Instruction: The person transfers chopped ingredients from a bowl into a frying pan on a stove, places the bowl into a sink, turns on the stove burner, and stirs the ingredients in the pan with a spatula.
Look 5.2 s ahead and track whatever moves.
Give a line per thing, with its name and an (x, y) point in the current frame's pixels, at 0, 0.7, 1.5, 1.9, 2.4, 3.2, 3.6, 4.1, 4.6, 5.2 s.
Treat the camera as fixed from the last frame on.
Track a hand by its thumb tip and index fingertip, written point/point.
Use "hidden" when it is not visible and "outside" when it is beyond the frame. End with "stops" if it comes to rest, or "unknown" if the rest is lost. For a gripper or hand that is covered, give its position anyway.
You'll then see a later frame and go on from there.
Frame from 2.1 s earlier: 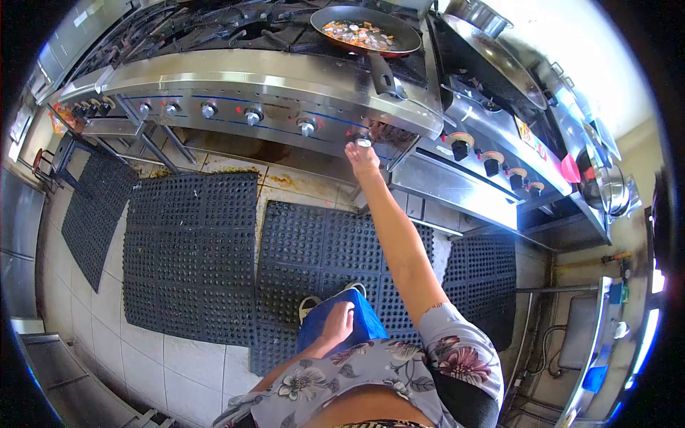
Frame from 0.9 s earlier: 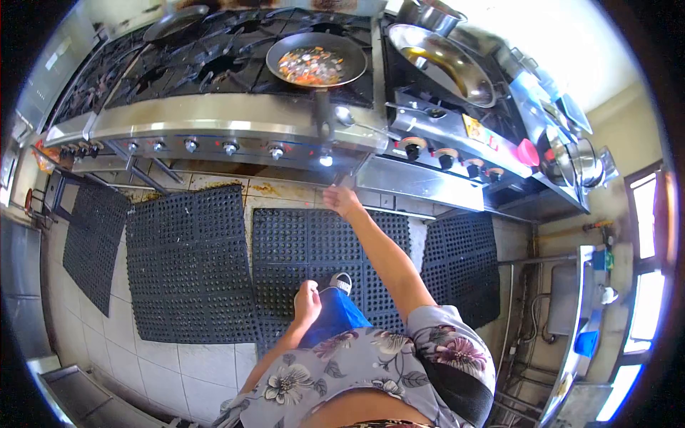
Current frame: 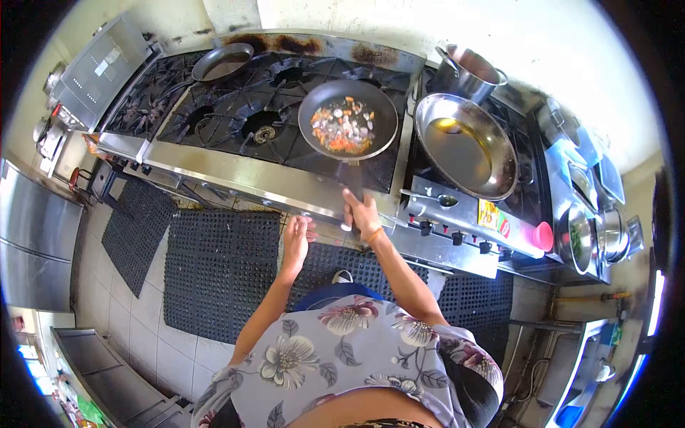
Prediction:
dark frying pan with chopped vegetables: (348, 120) (349, 120) (337, 113) (347, 108) (353, 112) (338, 106) (352, 100) (351, 106) (349, 121) (347, 135)
left hand: (302, 217)/(309, 220) (305, 207)/(312, 214) (308, 208)/(314, 214) (316, 204)/(321, 211) (321, 199)/(324, 206) (320, 196)/(322, 203) (320, 196)/(323, 204) (330, 205)/(332, 212) (324, 211)/(325, 217) (323, 220)/(324, 226)
right hand: (342, 192)/(346, 199) (352, 184)/(354, 191) (344, 181)/(348, 189) (350, 173)/(355, 182) (357, 173)/(361, 183) (342, 170)/(344, 179) (354, 169)/(358, 180) (347, 175)/(347, 185) (340, 180)/(341, 189) (337, 196)/(338, 204)

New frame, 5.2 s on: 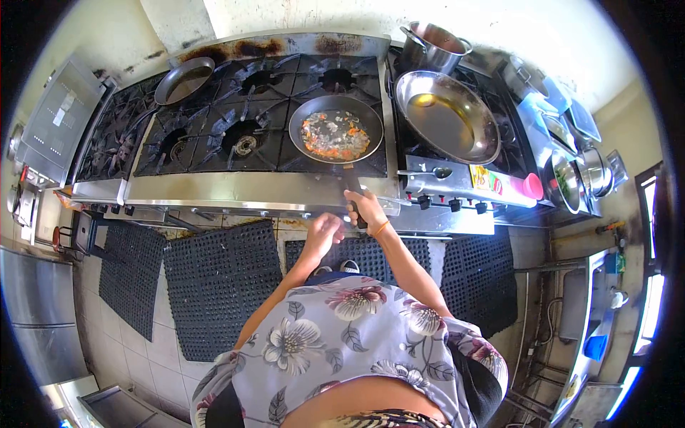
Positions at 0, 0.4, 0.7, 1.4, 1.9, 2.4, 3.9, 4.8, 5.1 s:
perforated metal spoon: hidden hidden hidden hidden hidden hidden (579, 418) (582, 398) (583, 397)
left hand: (338, 218)/(339, 223) (340, 221)/(344, 227) (349, 223)/(352, 226) (347, 229)/(350, 228) (407, 271)/(404, 281) (489, 359)/(488, 359) outside (558, 414)/(556, 415) (558, 412)/(556, 413)
right hand: (347, 192)/(350, 199) (346, 194)/(348, 204) (346, 193)/(348, 208) (350, 196)/(362, 201) (413, 243)/(422, 243) (501, 349)/(502, 348) outside (575, 399)/(571, 397) (573, 398)/(573, 397)

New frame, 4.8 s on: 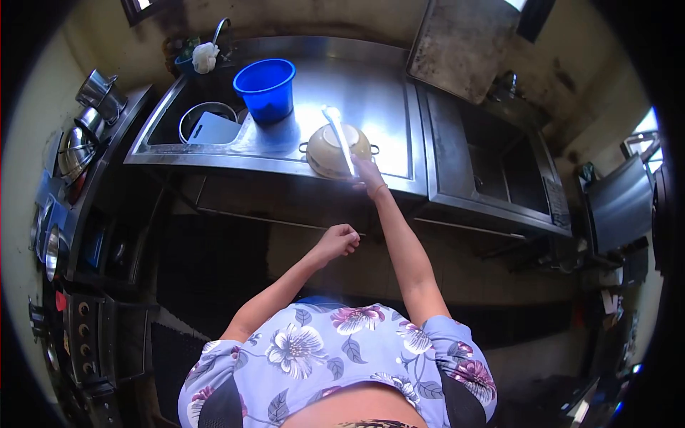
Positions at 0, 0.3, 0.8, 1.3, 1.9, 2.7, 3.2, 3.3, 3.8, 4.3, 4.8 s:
perforated metal spoon: (340, 140) (338, 136) (205, 265) (125, 386) outside hidden hidden (68, 404) hidden hidden hidden
left hand: (356, 234)/(357, 240) (343, 240)/(345, 246) (293, 331)/(297, 335) (212, 400)/(216, 400) outside outside (88, 425)/(91, 422) (85, 421)/(88, 419) (81, 414)/(84, 415) (83, 417)/(86, 419) (83, 419)/(86, 420)
right hand: (353, 155)/(351, 164) (348, 162)/(343, 165) (255, 275)/(262, 308) (162, 379)/(162, 378) outside unknown

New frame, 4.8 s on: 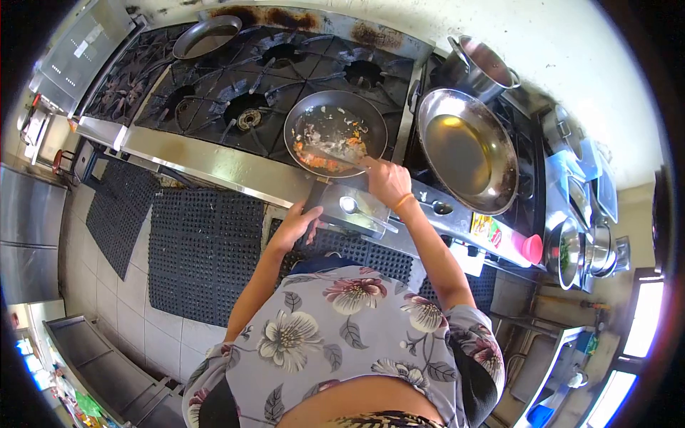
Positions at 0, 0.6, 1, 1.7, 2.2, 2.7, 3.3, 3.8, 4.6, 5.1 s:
perforated metal spoon: (337, 158) (381, 157) (362, 163) (333, 170) (347, 121) (359, 159) (354, 136) (336, 133) (340, 160) (352, 125)
right hand: (373, 172)/(368, 166) (402, 175)/(403, 172) (388, 180)/(388, 175) (362, 183)/(360, 178) (362, 143)/(363, 130) (394, 170)/(387, 165) (383, 158)/(377, 147) (366, 150)/(360, 141) (376, 171)/(366, 165) (373, 148)/(371, 138)

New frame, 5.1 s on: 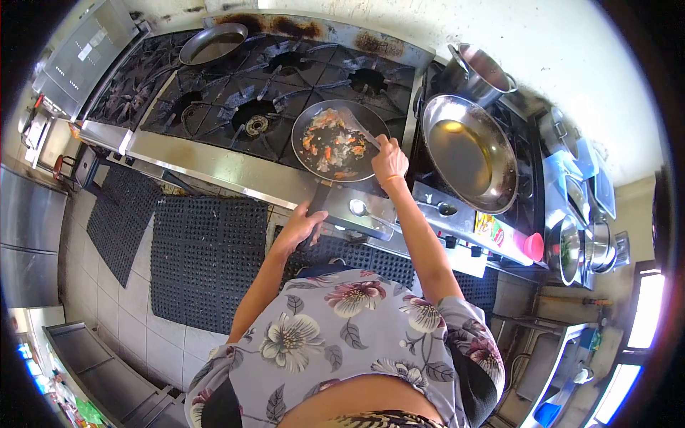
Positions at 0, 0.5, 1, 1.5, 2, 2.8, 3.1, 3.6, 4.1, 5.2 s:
dark frying pan with chopped vegetables: (341, 140) (342, 140) (342, 140) (341, 139) (342, 134) (341, 125) (341, 124) (346, 123) (349, 125) (341, 121)
perforated metal spoon: (362, 129) (336, 150) (358, 128) (354, 170) (385, 143) (366, 172) (390, 143) (387, 132) (376, 161) (358, 139)
left hand: (326, 214)/(323, 211) (326, 214)/(323, 211) (326, 213)/(323, 210) (324, 213)/(321, 210) (326, 214)/(319, 204) (327, 206)/(319, 202) (328, 204)/(319, 199) (333, 205)/(322, 196) (341, 202)/(332, 202) (323, 197)/(318, 196)
right hand: (382, 151)/(380, 142) (363, 169)/(357, 155) (376, 151)/(373, 141) (390, 184)/(381, 176) (405, 175)/(403, 162) (398, 195)/(390, 185) (410, 181)/(410, 168) (400, 160)/(402, 150) (397, 183)/(397, 175) (385, 169)/(381, 156)

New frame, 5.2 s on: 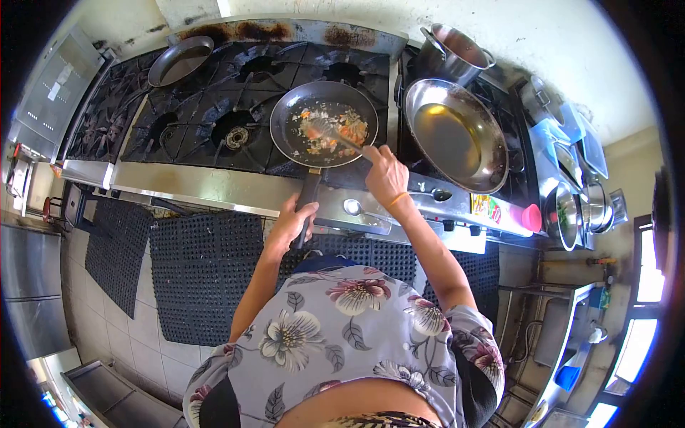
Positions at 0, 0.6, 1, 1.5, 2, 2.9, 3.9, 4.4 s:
perforated metal spoon: (344, 140) (375, 125) (369, 127) (350, 155) (360, 134) (349, 124) (360, 120) (345, 110)
right hand: (376, 167)/(370, 154) (392, 152)/(395, 145) (386, 149)/(388, 145) (380, 175)/(378, 169) (389, 157)/(388, 147) (371, 149)/(367, 136) (377, 144)/(377, 135) (368, 136)/(364, 121)

